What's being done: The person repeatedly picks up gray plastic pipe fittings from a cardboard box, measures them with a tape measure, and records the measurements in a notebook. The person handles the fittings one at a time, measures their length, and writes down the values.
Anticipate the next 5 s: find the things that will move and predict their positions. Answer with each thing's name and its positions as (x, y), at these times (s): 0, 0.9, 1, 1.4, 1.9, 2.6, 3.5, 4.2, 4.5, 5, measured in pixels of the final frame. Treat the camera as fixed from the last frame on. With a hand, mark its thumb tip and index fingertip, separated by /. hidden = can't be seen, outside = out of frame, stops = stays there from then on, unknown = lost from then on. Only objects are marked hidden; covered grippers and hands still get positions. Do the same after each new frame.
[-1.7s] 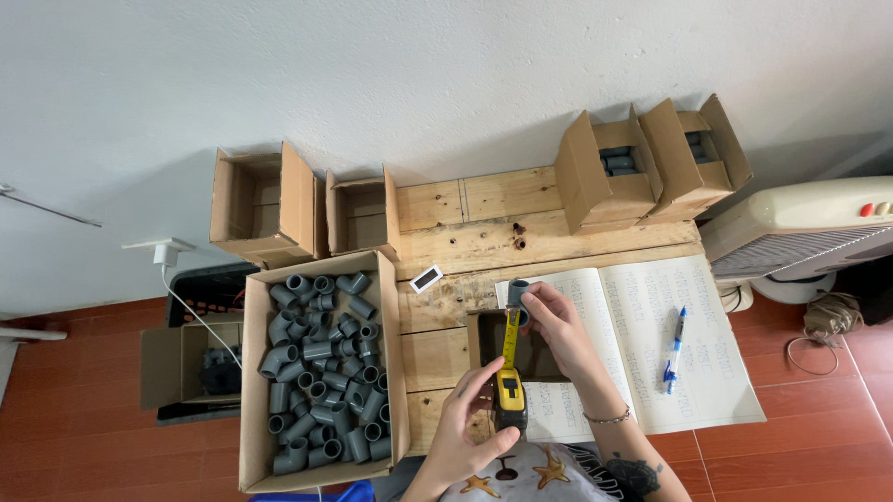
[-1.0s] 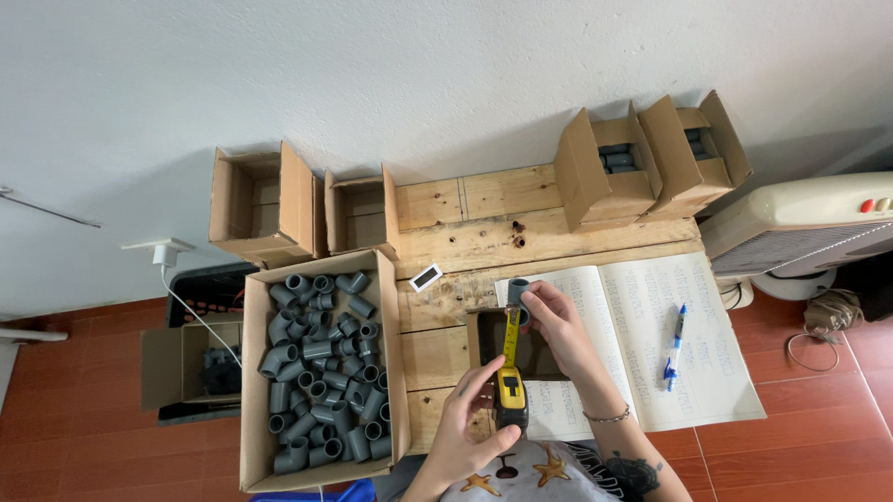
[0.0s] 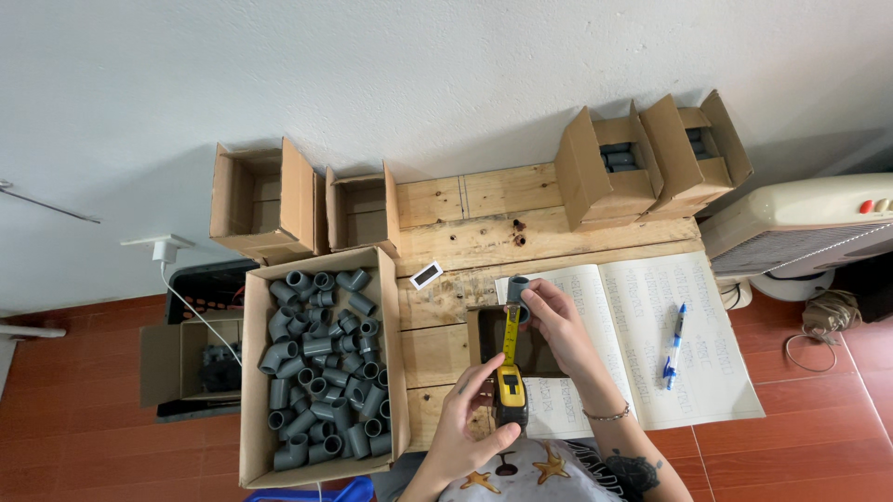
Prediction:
gray plastic elbow fitting: (519, 294) (505, 304) stops
left hand: (518, 418)/(507, 354) (512, 413)/(496, 350) (513, 414)/(496, 349) (512, 413)/(497, 349) (513, 413)/(498, 349) (512, 414)/(497, 350) (511, 414)/(486, 348) stops
right hand: (524, 292)/(523, 303) (512, 308)/(502, 303) (513, 308)/(502, 303) (513, 308)/(502, 303) (514, 307)/(504, 304) (514, 308)/(501, 302) (515, 316)/(513, 305) (510, 322)/(514, 307) stops

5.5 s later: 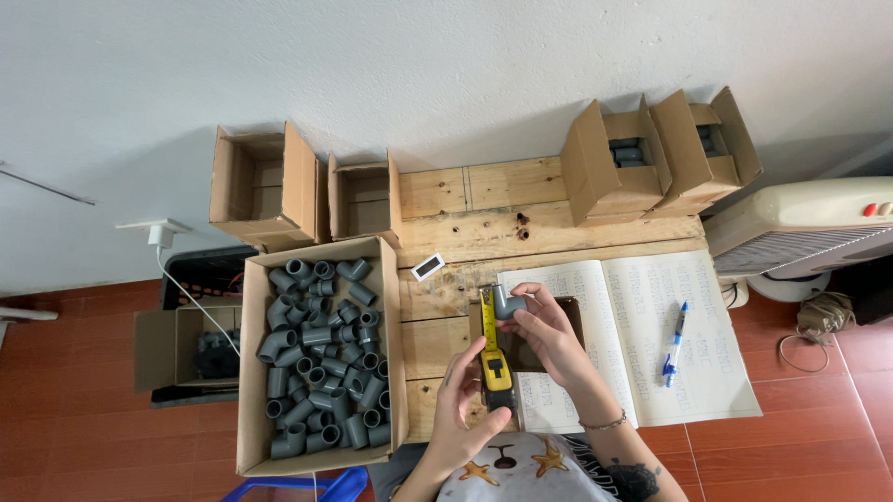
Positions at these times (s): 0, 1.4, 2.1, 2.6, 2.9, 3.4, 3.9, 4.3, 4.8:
left hand: (507, 404)/(484, 339) (507, 410)/(500, 347) (508, 411)/(500, 347) (505, 411)/(497, 347) (502, 409)/(494, 345) (511, 413)/(503, 348) stops
right hand: (517, 312)/(515, 297) (537, 293)/(509, 292) (538, 293)/(508, 292) (537, 293)/(509, 291) (537, 295)/(520, 296) (526, 308)/(523, 305) stops

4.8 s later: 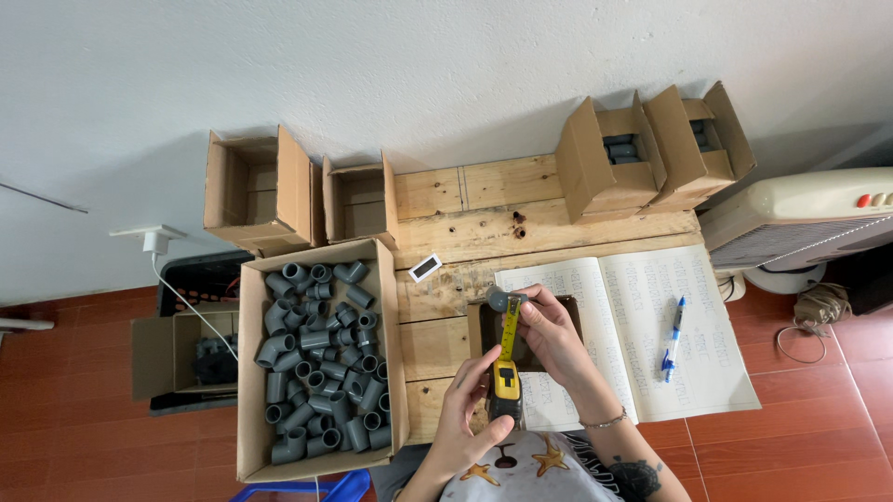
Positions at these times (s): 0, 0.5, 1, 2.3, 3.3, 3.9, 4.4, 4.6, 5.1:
yellow and black tape measure: (505, 389) (455, 360) (445, 355) (437, 351) stops
gray plastic elbow fitting: (504, 300) (506, 297) (511, 308) (514, 322) (502, 349) stops
blue and white pen: (674, 339) (674, 339) (674, 339) (674, 339) (674, 339) (674, 339) (710, 343) (772, 365) (795, 376)
left hand: (511, 412)/(501, 347) (472, 378)/(437, 326) (463, 364)/(431, 324) (499, 366)/(467, 333) (502, 369)/(479, 325) (508, 366)/(476, 317) stops
right hand: (524, 306)/(520, 307) (531, 302)/(512, 283) (533, 303)/(511, 289) (530, 320)/(515, 304) (522, 333)/(515, 318) (685, 325)/(697, 298) (726, 343)/(723, 329) (767, 343)/(777, 339) (759, 353)/(753, 364)

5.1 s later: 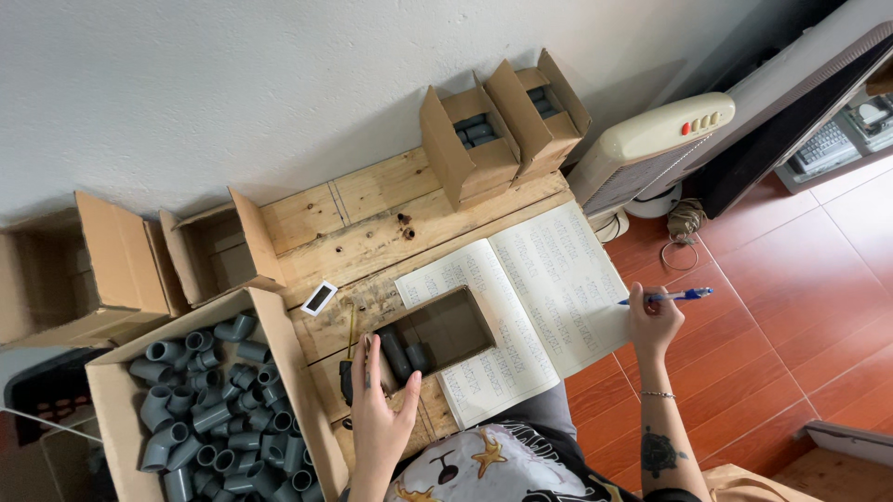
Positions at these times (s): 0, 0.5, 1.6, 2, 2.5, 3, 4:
blue and white pen: (666, 297) (663, 294) (575, 292) stops
left hand: (417, 375)/(376, 335) (415, 375)/(374, 336) (411, 375)/(375, 337) (407, 377)/(377, 339) (285, 410)/(275, 388) (155, 457)/(151, 439) (343, 383)/(332, 342)
right hand: (637, 284)/(635, 296) (634, 284)/(633, 295) (579, 272)/(566, 263) (568, 268)/(555, 261) (432, 321)/(415, 323) (415, 329)/(405, 333) (380, 342)/(370, 316)

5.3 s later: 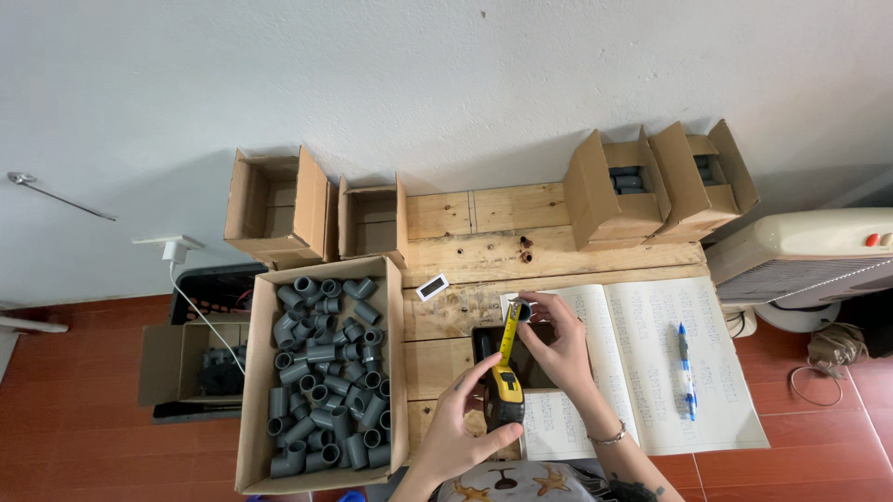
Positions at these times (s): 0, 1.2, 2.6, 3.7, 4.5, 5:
yellow and black tape measure: (505, 395) (503, 394) (503, 423) (506, 411) (506, 416) (503, 428)
left hand: (521, 422)/(505, 354) (521, 419)/(504, 353) (518, 463)/(499, 387) (520, 443)/(502, 372) (520, 450)/(502, 376) (517, 463)/(503, 388)
right hand: (521, 322)/(520, 297) (519, 323)/(518, 295) (515, 334)/(513, 329) (521, 325)/(516, 316) (520, 330)/(515, 322) (525, 321)/(529, 333)

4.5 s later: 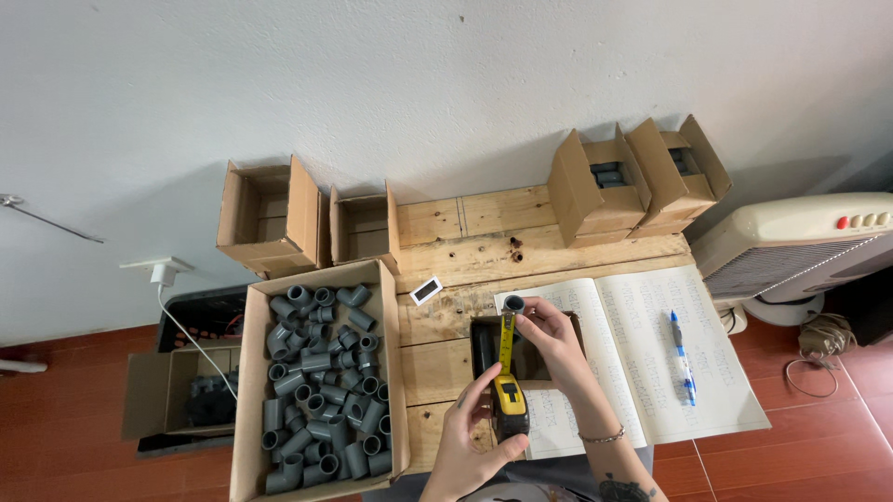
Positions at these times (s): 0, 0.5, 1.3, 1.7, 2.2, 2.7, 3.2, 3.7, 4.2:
right hand: (517, 318)/(511, 311) (522, 309)/(526, 321) (523, 310)/(524, 322) (524, 311)/(525, 320) (524, 311)/(524, 321) (518, 324)/(512, 291) (519, 326)/(504, 300) stops

